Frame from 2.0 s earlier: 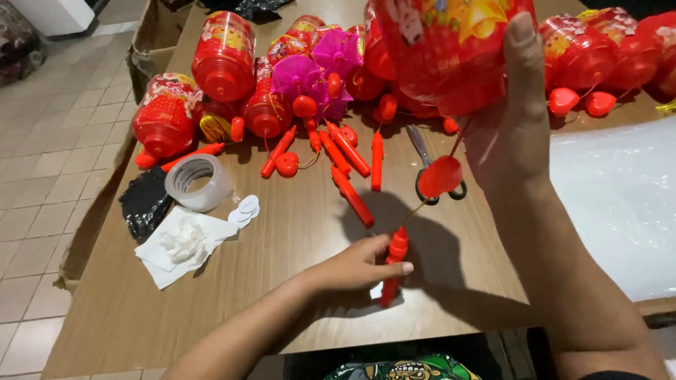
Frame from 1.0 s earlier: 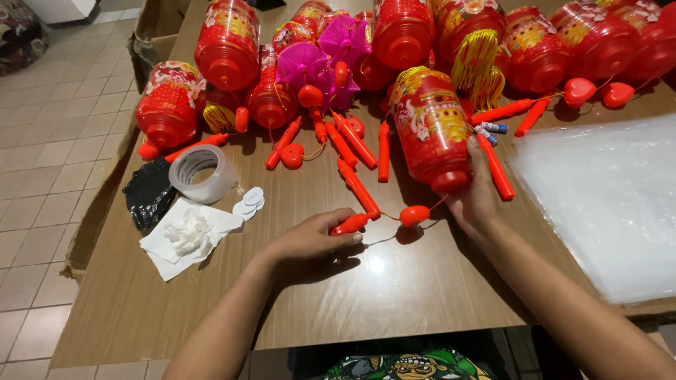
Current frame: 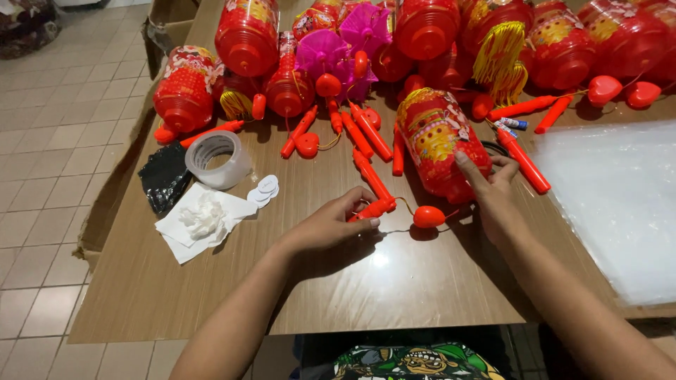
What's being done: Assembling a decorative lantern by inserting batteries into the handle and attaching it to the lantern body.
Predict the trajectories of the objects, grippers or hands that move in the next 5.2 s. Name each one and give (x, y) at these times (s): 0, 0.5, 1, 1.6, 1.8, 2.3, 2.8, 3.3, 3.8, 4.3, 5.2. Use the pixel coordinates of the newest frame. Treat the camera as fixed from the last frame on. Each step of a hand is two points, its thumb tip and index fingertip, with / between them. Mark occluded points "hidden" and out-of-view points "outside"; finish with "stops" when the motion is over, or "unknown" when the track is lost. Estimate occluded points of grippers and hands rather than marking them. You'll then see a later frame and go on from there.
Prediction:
red plastic handle tube: (365, 213) (365, 222) (371, 223) (376, 209) (368, 224) (377, 212) (379, 211) (377, 212) (376, 215) (356, 212) (368, 199)
left hand: (382, 229)/(383, 212) (385, 229)/(386, 217) (388, 210)/(386, 219) (393, 214)/(387, 196) (390, 212)/(398, 218) (392, 210)/(394, 207) (393, 217)/(390, 202) (392, 219)/(388, 200) (394, 222)/(389, 210) (365, 182)/(377, 192) (370, 185)/(380, 182)
right hand: (455, 149)/(490, 154) (373, 202)/(397, 218) (377, 185)/(393, 213) (391, 185)/(398, 203) (385, 185)/(405, 212) (392, 183)/(408, 207) (395, 182)/(408, 205) (391, 186)/(411, 210) (388, 189)/(407, 206) (385, 215)/(393, 205) (520, 120)/(521, 109)

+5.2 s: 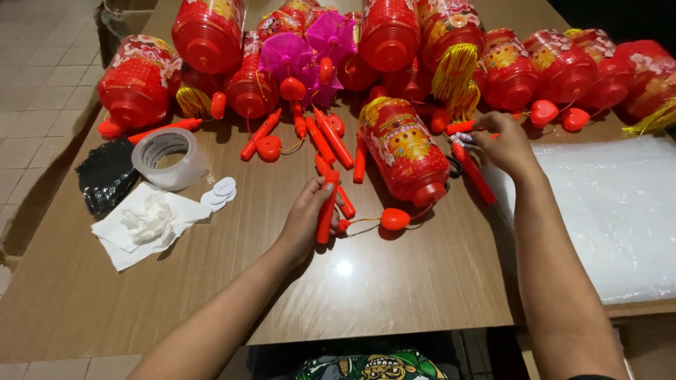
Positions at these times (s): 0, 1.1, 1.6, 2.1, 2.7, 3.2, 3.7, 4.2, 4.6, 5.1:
blue and white AA battery: (467, 136) (468, 134) (428, 115) (332, 165) (338, 172) (336, 173) hidden hidden hidden hidden
blue and white AA battery: (459, 141) (457, 138) (427, 113) (329, 156) (339, 160) (339, 159) (331, 159) (321, 159) (318, 163) (318, 170)
left hand: (329, 194)/(340, 191) (325, 184)/(334, 193) (344, 200)/(345, 193) (349, 208)/(343, 187) (348, 206)/(344, 188) (347, 203)/(342, 184) stops
right hand: (473, 137)/(474, 127) (461, 140)/(462, 142) (434, 118)/(429, 104) (343, 172)/(329, 150) (349, 180)/(332, 159) (353, 178)/(334, 154) (356, 183)/(332, 172) (331, 169)/(325, 139) (329, 175)/(323, 156) (332, 186)/(315, 174)

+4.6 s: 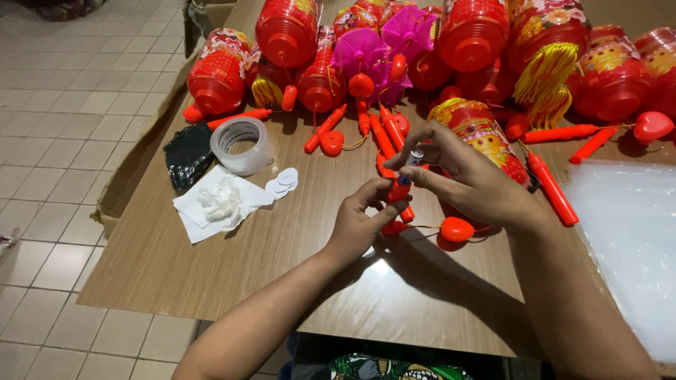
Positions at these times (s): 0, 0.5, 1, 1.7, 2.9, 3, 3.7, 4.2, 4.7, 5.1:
red plastic handle tube: (395, 203) (392, 201) (387, 199) (384, 196) (386, 197) (387, 196) (385, 196) (362, 178) (389, 199) (393, 207)
small red handle cap: (397, 227) (397, 227) (397, 227) (397, 227) (397, 227) (397, 227) (397, 227) (393, 229) (427, 196) (420, 208)
blue and white AA battery: (411, 167) (404, 173) (394, 174) (391, 178) hidden hidden (395, 179) (366, 150) (410, 192) hidden
left hand: (405, 205)/(402, 186) (406, 204)/(403, 183) (400, 197)/(395, 178) (397, 196)/(392, 177) (396, 199)/(401, 184) (397, 199)/(402, 187) (395, 198)/(406, 186) (356, 179)/(369, 156) (392, 208)/(401, 184) (395, 220)/(405, 197)
right hand: (401, 176)/(397, 156) (402, 187)/(385, 174) (420, 177)/(394, 165) (418, 174)/(390, 178) (423, 178)/(396, 173) (425, 176)/(398, 175) (429, 179)/(393, 173) (391, 247)/(384, 214) (419, 212)/(417, 186) (420, 224)/(414, 201)

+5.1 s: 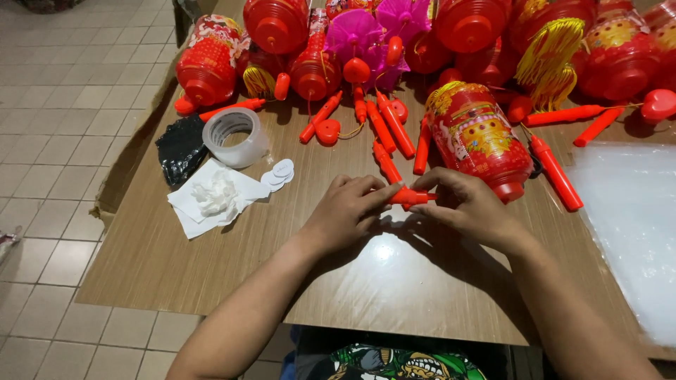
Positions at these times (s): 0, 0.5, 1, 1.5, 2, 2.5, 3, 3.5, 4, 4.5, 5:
red plastic handle tube: (391, 196) (389, 202) (389, 210) (391, 198) (395, 195) (387, 180) stops
small red handle cap: (418, 197) (415, 203) (414, 209) (415, 199) (422, 196) (433, 183) stops
left hand: (393, 210)/(403, 186) (390, 209)/(399, 193) (390, 206)/(400, 205) (392, 217)/(398, 196) (393, 207)/(396, 188) (358, 171)/(361, 177) (363, 175)/(365, 164) (367, 184)/(371, 169) (359, 177)/(363, 166) (355, 173)/(358, 165) (350, 167)/(359, 166)
right hand: (419, 214)/(412, 190) (413, 216)/(407, 199) (409, 221)/(405, 203) (401, 211)/(398, 202) (410, 208)/(401, 187) (424, 196)/(418, 171) (420, 194)/(416, 172) (419, 191)/(406, 184) (420, 185)/(409, 199) (425, 183)/(416, 196) (422, 188)/(417, 191)

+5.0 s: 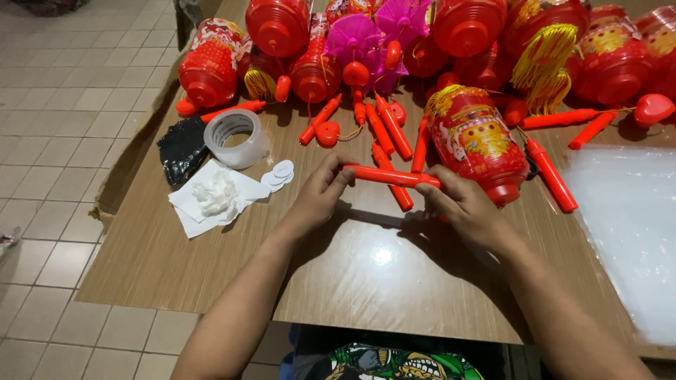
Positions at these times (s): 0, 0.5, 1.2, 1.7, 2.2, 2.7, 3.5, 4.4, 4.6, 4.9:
red printed lantern with gold tassel: (476, 142) (476, 142) (476, 142) (476, 142) (476, 142) (476, 142) (452, 149) (492, 117) (474, 127) (477, 141)
red plastic handle tube: (386, 176) (385, 178) (390, 186) (382, 188) (387, 189) (396, 210) (386, 180) (352, 98) (352, 135) (363, 155)
small red handle cap: (430, 182) (429, 184) (426, 187) (429, 187) (430, 190) (424, 200) (418, 165) (365, 50) (362, 98) (373, 118)
red heart ornament on a wire: hidden hidden hidden hidden hidden hidden (441, 192) (469, 18) (432, 56) (428, 88)
left hand: (351, 167)/(359, 167) (355, 171)/(364, 171) (358, 175)/(363, 188) (368, 186)/(369, 182) (372, 189)/(371, 186) (393, 215)/(402, 211) (382, 189)/(387, 193) (346, 99)/(362, 105) (350, 125)/(365, 134) (359, 140)/(375, 150)
right hand: (421, 188)/(416, 192) (421, 190)/(412, 186) (407, 196)/(403, 194) (422, 190)/(416, 200) (421, 190)/(418, 204) (410, 213)/(406, 210) (516, 160)/(512, 122) (511, 114)/(507, 74) (522, 90)/(467, 94) (530, 95)/(470, 101)

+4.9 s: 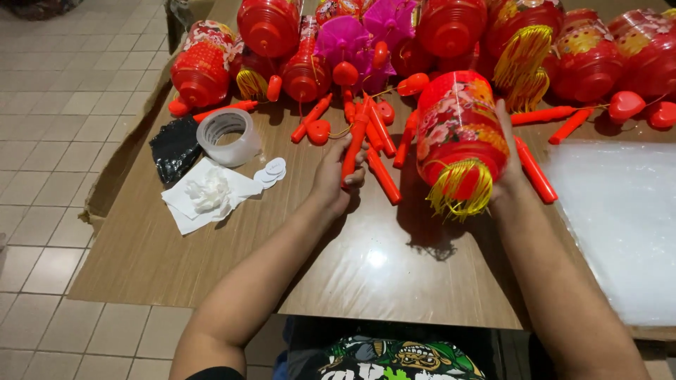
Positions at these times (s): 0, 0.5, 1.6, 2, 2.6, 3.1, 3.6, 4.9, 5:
red printed lantern with gold tassel: (461, 135) (458, 136) (444, 115) (437, 119) (422, 139) (417, 149) (456, 145) (449, 119) (445, 128)
red plastic handle tube: (353, 150) (353, 151) (342, 130) (344, 134) (342, 131) (338, 129) (350, 132) (341, 134) (341, 135)
small red handle cap: (362, 114) (360, 118) (352, 92) (356, 95) (351, 94) (348, 90) (365, 100) (348, 98) (347, 100)
red heart ornament on a wire: (413, 84) (409, 88) (389, 127) (387, 135) (400, 113) (404, 101) (444, 70) (406, 108) (405, 105)
left hand: (349, 135)/(364, 145) (349, 136)/(364, 146) (335, 127)/(351, 132) (338, 132)/(347, 137) (336, 129)/(350, 133) (332, 126)/(347, 132) (345, 135)/(356, 138) (333, 120)/(352, 140) (333, 121)/(351, 143)
right hand: (506, 87)/(453, 96) (517, 97)/(459, 96) (414, 164)/(486, 90) (416, 172)/(488, 95) (430, 193)/(450, 122) (432, 200)/(433, 133) (521, 121)/(462, 97) (439, 155)/(488, 89) (440, 155)/(480, 94)

